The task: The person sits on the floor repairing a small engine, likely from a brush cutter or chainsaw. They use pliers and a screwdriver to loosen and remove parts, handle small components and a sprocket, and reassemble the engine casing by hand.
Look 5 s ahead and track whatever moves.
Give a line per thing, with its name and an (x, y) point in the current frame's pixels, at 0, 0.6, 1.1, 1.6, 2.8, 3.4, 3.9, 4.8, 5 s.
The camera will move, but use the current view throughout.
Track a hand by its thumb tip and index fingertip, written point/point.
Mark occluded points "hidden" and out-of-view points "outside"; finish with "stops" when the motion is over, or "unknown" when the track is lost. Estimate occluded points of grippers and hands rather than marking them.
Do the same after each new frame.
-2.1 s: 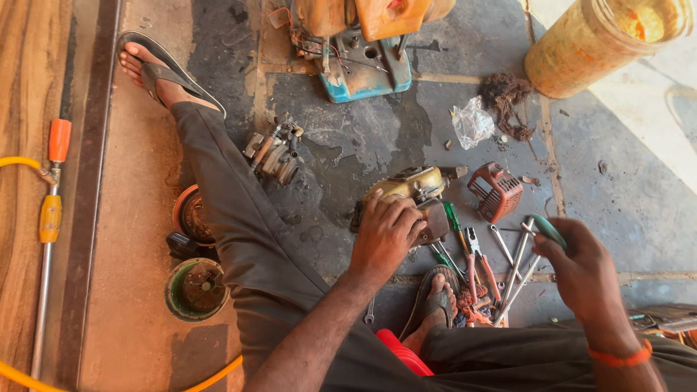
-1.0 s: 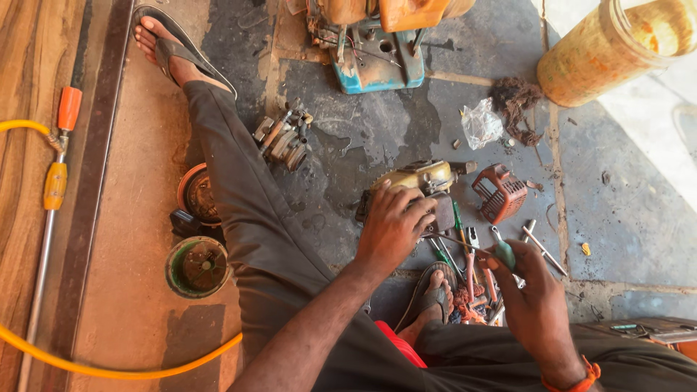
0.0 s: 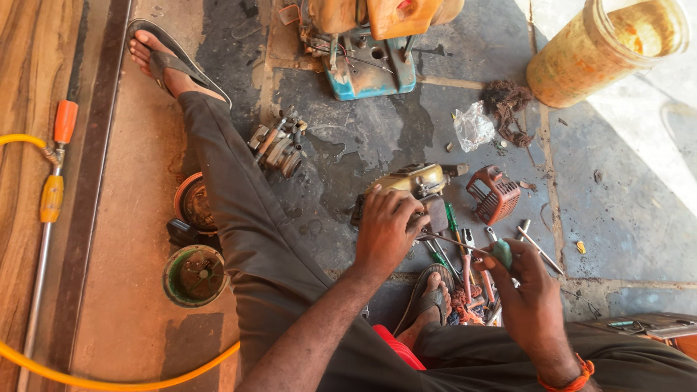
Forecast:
green-handled screwdriver: (499, 254) (498, 260) (486, 273) (468, 271) (488, 277) (475, 275) (470, 276) (481, 268) (497, 268)
left hand: (428, 222)/(420, 208) (428, 244)/(416, 197) (429, 249)/(414, 196) (425, 238)/(417, 204) (424, 238)/(415, 202) (422, 238)/(414, 200) (420, 243)/(412, 205) (421, 231)/(416, 199) (415, 226)/(415, 195)
right hand: (490, 261)/(496, 249) (489, 269)/(497, 260) (469, 275)/(457, 257) (460, 270)/(455, 267) (470, 253)/(448, 264) (467, 261)/(478, 243) (465, 266)/(440, 267) (464, 272)/(475, 236) (501, 250)/(487, 254)

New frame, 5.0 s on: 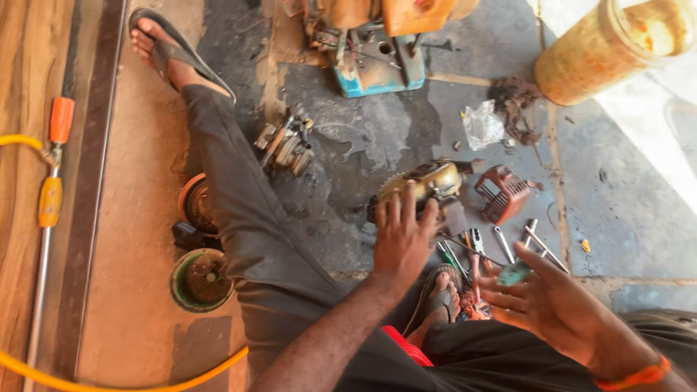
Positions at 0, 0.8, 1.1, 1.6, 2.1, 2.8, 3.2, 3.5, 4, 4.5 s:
green-handled screwdriver: (512, 272) (472, 250) (512, 274) (511, 277) (493, 285) (481, 272) (487, 283) (475, 278) (493, 285) (471, 273)
left hand: (427, 228)/(428, 198) (426, 236)/(426, 200) (431, 239)/(428, 200) (431, 243)/(426, 202) stops
right hand: (516, 254)/(500, 257) (472, 283)/(472, 254) (482, 263)/(498, 232) (484, 260)/(466, 260) (508, 265)/(508, 248) (493, 297)/(465, 244) (481, 260)/(461, 266) (472, 282)/(472, 265) (490, 261)/(468, 265) (472, 285)/(466, 244)

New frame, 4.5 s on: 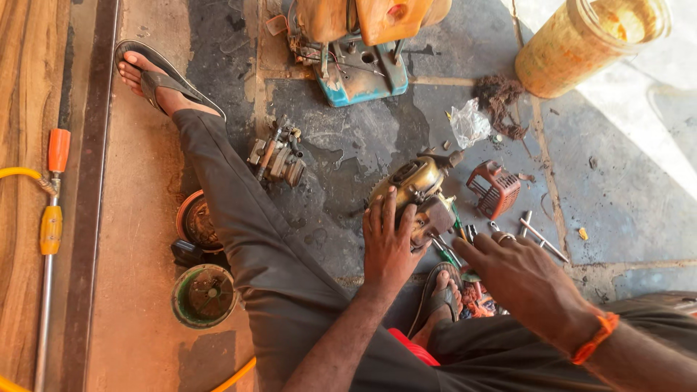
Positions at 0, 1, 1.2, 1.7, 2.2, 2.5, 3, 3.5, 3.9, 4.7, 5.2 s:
green-handled screwdriver: (467, 268) (473, 276) (499, 251) (478, 295) (466, 322) (456, 331) hidden hidden hidden hidden hidden
long T-handle socket wrench: (542, 242) (542, 242) (542, 242) (542, 242) (542, 242) (537, 275) (565, 241) (665, 196) (526, 258) (516, 260) (520, 259)
left hand: (428, 244)/(410, 204) (431, 240)/(431, 229) (430, 240)/(429, 230) (409, 239)/(415, 228) (391, 238)/(399, 225) (392, 238)/(398, 224) (413, 238)/(413, 225) (428, 237)/(427, 224) (436, 238)/(429, 223) stops
right hand: (468, 278)/(459, 239) (483, 272)/(458, 230) (513, 277)/(491, 230) (625, 304)/(624, 283) (469, 328)/(469, 312) (507, 306)/(508, 307) (554, 265)/(552, 274) outside/(685, 266) (692, 266)/(666, 302) (670, 253)/(655, 294) (678, 261)/(651, 289)

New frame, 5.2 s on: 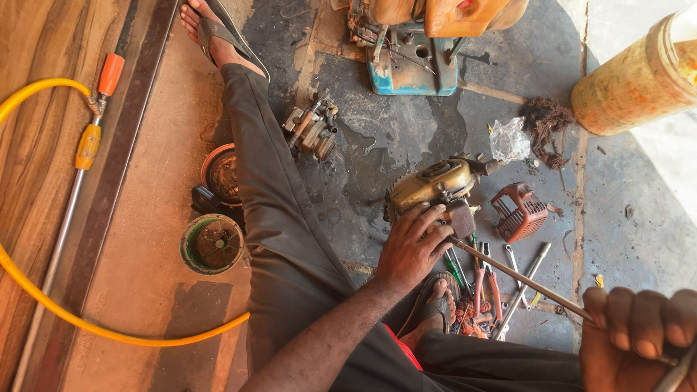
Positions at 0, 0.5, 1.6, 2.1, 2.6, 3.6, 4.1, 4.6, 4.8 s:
long T-handle socket wrench: (531, 284) (541, 299) (575, 255) (592, 267) (586, 246) (630, 265) (561, 280) (598, 319) (598, 319)
left hand: (451, 247)/(449, 228) (450, 246)/(448, 226) (462, 246)/(478, 183) (457, 242)/(475, 184) (461, 240)/(477, 184) (467, 249)/(484, 193) (462, 230)/(460, 218) (461, 229)/(457, 221) (466, 230)/(459, 211)
right hand: outside/(666, 347) (579, 285)/(572, 241) outside (676, 256)/(651, 225) outside/(687, 246) outside (538, 239)/(521, 259) (520, 222)/(521, 223) (478, 343)/(485, 313)

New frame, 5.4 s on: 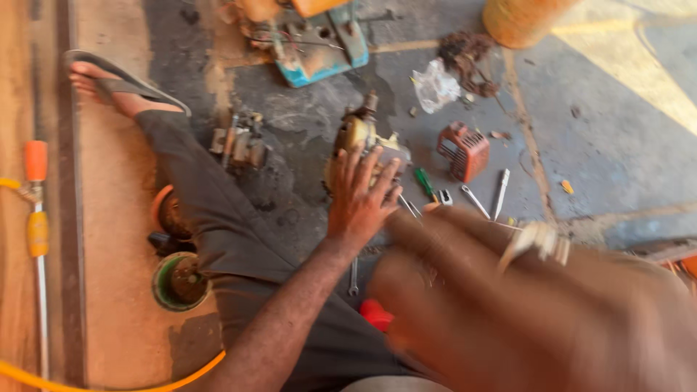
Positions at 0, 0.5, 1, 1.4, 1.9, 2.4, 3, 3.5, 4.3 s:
left hand: (397, 189)/(394, 160) (382, 185)/(384, 168) (390, 181)/(380, 168) (389, 181)/(380, 169) (388, 183)/(380, 171) (385, 181)/(375, 171) (382, 180)/(375, 167) (384, 179)/(379, 169) (397, 173)/(383, 165)
right hand: (425, 322)/(418, 289) (397, 176)/(409, 178) (398, 187)/(405, 178) (400, 185)/(404, 178) (436, 163)/(431, 162) (386, 201)/(411, 133) (379, 202)/(396, 145) (378, 204)/(396, 145) (389, 200)/(401, 137)

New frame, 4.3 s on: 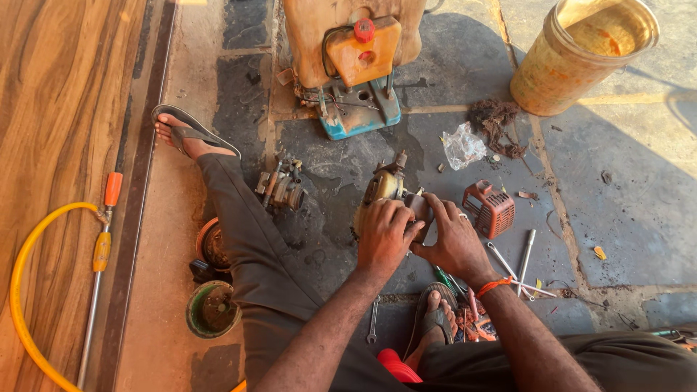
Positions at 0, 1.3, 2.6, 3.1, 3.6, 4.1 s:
small brass-coloured engine: (384, 196) (390, 210) stops
dark boxy muffler: (420, 218) (393, 275) (312, 255) (315, 262) stops
thin muffler gasket plate: (415, 195) (415, 195) (409, 221) (428, 258) (432, 280) (429, 276)
left hand: (422, 225)/(410, 217) (382, 268)/(393, 271) (320, 249)/(309, 257) (379, 261)/(380, 263) (423, 293)/(424, 276) (424, 296)/(421, 283)
right hand: (413, 250)/(427, 192) (413, 245)/(380, 282) (424, 235)/(424, 239) (449, 268)/(447, 261) (437, 293)/(442, 284) (436, 292)/(431, 278)

